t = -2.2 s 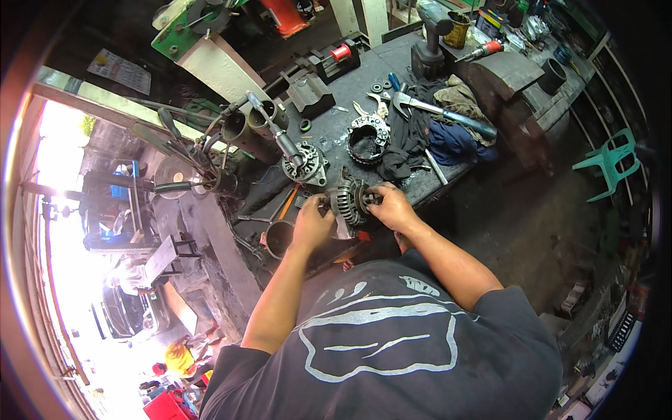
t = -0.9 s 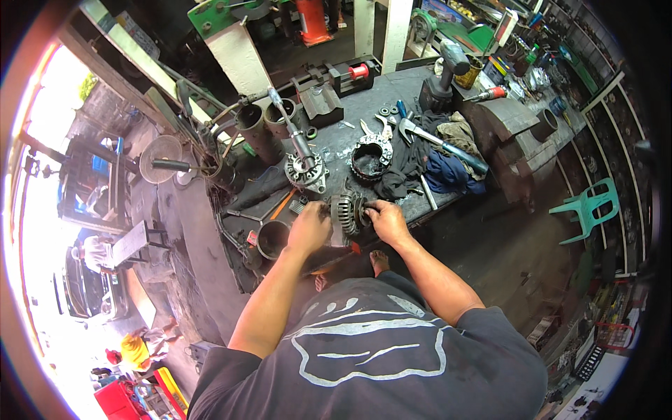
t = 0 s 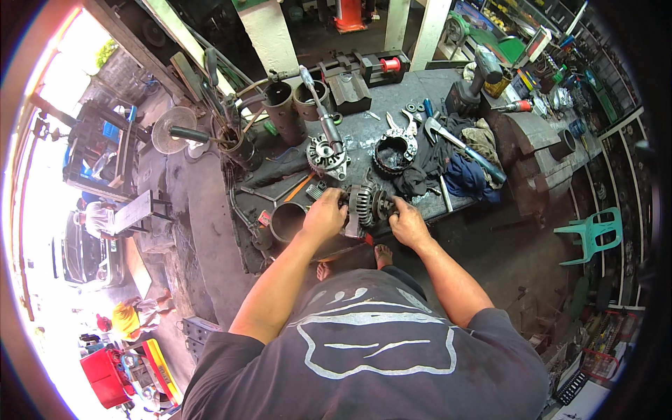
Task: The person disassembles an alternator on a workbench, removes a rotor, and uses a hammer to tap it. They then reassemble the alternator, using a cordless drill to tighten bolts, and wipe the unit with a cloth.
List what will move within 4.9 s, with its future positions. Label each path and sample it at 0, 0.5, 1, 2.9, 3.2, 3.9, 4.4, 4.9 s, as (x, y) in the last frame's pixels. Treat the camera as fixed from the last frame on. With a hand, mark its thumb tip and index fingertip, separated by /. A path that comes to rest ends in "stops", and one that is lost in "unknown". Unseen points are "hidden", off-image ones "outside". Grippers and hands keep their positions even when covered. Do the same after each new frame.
alternator with rotor and finned housing: (364, 205) (364, 205) (365, 204) (382, 217) (387, 210) (370, 210) stops
cordless impact wrench: (476, 82) (476, 82) (476, 82) (476, 82) (477, 82) (479, 82) (481, 82) (499, 80)
left hand: (346, 207)/(342, 194) (345, 207)/(341, 193) (345, 207)/(342, 192) (357, 224)/(359, 196) (361, 216)/(363, 196) (355, 224)/(350, 197) (320, 282)/(302, 266) (352, 269)/(348, 249)
right hand: (396, 207)/(398, 208) (390, 212)/(397, 204) (391, 218)/(397, 208) (401, 212)/(407, 221) (404, 219)/(407, 212) (477, 105)/(487, 103) (465, 87)/(480, 84) (473, 79)/(479, 70)

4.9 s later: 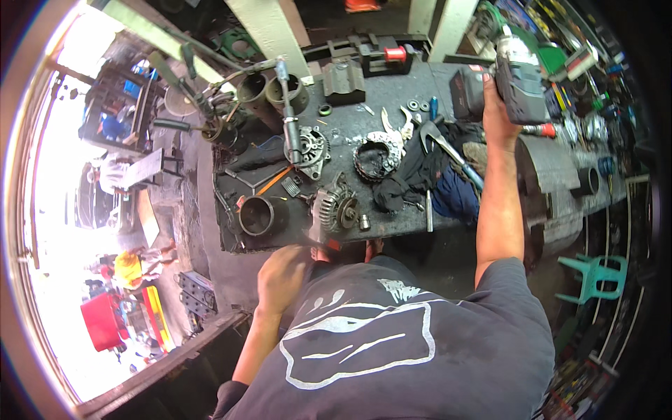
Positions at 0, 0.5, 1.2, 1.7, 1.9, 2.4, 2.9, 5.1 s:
cordless impact wrench: (504, 92) (454, 326) (415, 330) (433, 324) (429, 324) (401, 253) (388, 235) (378, 234)
short steel socket: (364, 222) (368, 241) (374, 274) (379, 270) (375, 252) (367, 218) (355, 208) (345, 211)
left hand: (303, 267)/(300, 248) (371, 224)/(371, 221) (376, 254)/(374, 270) (376, 250)/(387, 262) (373, 245)/(383, 259) (353, 210)/(349, 201) (321, 207)/(330, 184) (313, 212)/(323, 187)
right hand: (479, 83)/(490, 73) (428, 289)/(437, 267) (401, 308)/(395, 292) (407, 310)/(400, 289) (404, 308)/(398, 285) (381, 255)/(380, 243) (375, 241)/(375, 234) (367, 239)/(368, 239)

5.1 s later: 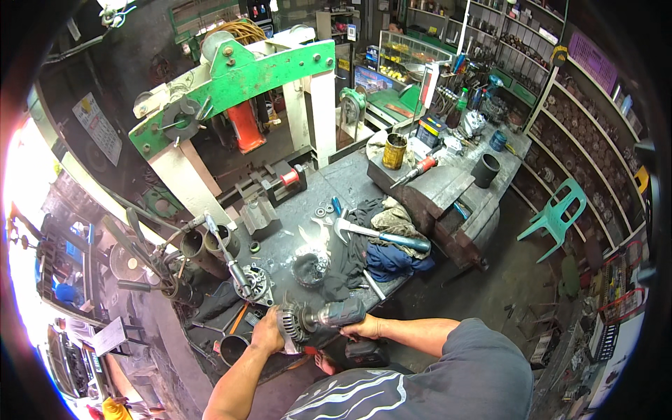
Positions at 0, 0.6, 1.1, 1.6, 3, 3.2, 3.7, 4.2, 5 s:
alternator with rotor and finned housing: (291, 325) (291, 321) (294, 323) (295, 321) (289, 314) (288, 312) (293, 306) stops
cordless impact wrench: (343, 320) (343, 316) (346, 318) (345, 317) (379, 282) (362, 287) (360, 292) (369, 303) (369, 279)
left hand: (284, 331)/(282, 308) (282, 328)/(279, 303) (283, 332)/(279, 306) (282, 328)/(281, 304) (312, 322)/(319, 314) (315, 322)/(319, 313) (314, 327)/(314, 313) (334, 314)/(342, 294) (310, 277)/(312, 260)
right hand: (340, 333)/(341, 332) (341, 330)/(342, 329) (343, 333)/(342, 332) (348, 332)/(336, 319) (376, 302)/(364, 285) (365, 307)/(350, 292) (365, 312)/(350, 296) (370, 323)/(358, 309) (367, 303)/(352, 291)

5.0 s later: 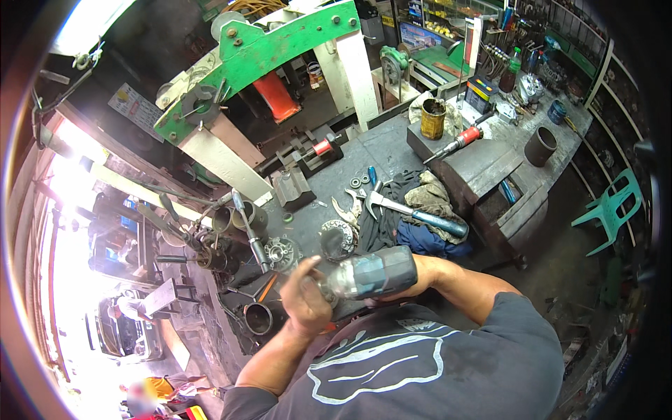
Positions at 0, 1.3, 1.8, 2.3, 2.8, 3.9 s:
alternator with rotor and finned housing: (303, 295) (303, 295) (289, 303) (307, 309) (318, 311) (323, 309)
cordless impact wrench: (376, 275) (395, 114) (392, 126) stops
left hand: (308, 271)/(315, 251) (319, 372)/(316, 369) (306, 312)/(330, 313) (318, 314)/(327, 316) (320, 318)/(326, 321) (329, 315)/(343, 315)
right hand: (372, 299)/(357, 285) (381, 107)/(395, 106) (380, 185)/(390, 166) (345, 306)/(353, 283) (367, 296)/(368, 322) (333, 272)/(343, 261)

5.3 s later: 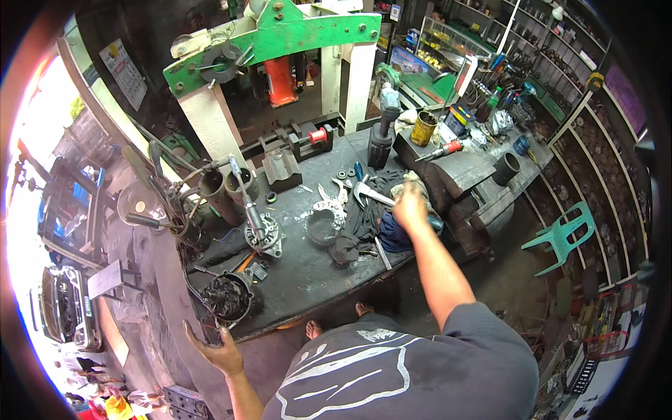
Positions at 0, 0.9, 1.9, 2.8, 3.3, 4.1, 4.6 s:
dirty beige cloth: (411, 189) (400, 169) (228, 282) (224, 297) (216, 289) (213, 307) (256, 328)
left hand: (224, 326)/(188, 320) (400, 180)/(393, 146) (218, 292)/(205, 272) (211, 300)/(205, 289) (222, 290)/(211, 275) (183, 305)/(182, 289) (280, 370)/(268, 334)
right hand: (392, 200)/(400, 189) (419, 178)/(417, 145) (257, 306)/(235, 273) (242, 309)/(222, 284) (233, 308)/(212, 287) (242, 308)/(220, 278) (284, 331)/(259, 314)

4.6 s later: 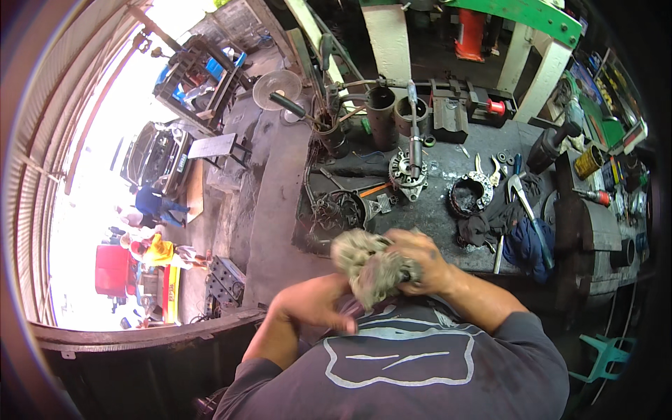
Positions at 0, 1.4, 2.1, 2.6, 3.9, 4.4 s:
dirty beige cloth: (373, 265) (385, 230) (528, 210) hidden hidden hidden
left hand: (356, 312)/(367, 271) (341, 242)/(319, 217) (338, 356)/(324, 352) (311, 360)/(306, 363) (239, 111)/(236, 110) (283, 89)/(284, 93)
right hand: (389, 278)/(380, 251) (386, 207)/(391, 205) (461, 247)/(473, 215) (306, 307)/(301, 291) (328, 143)/(335, 148) (374, 90)/(378, 94)

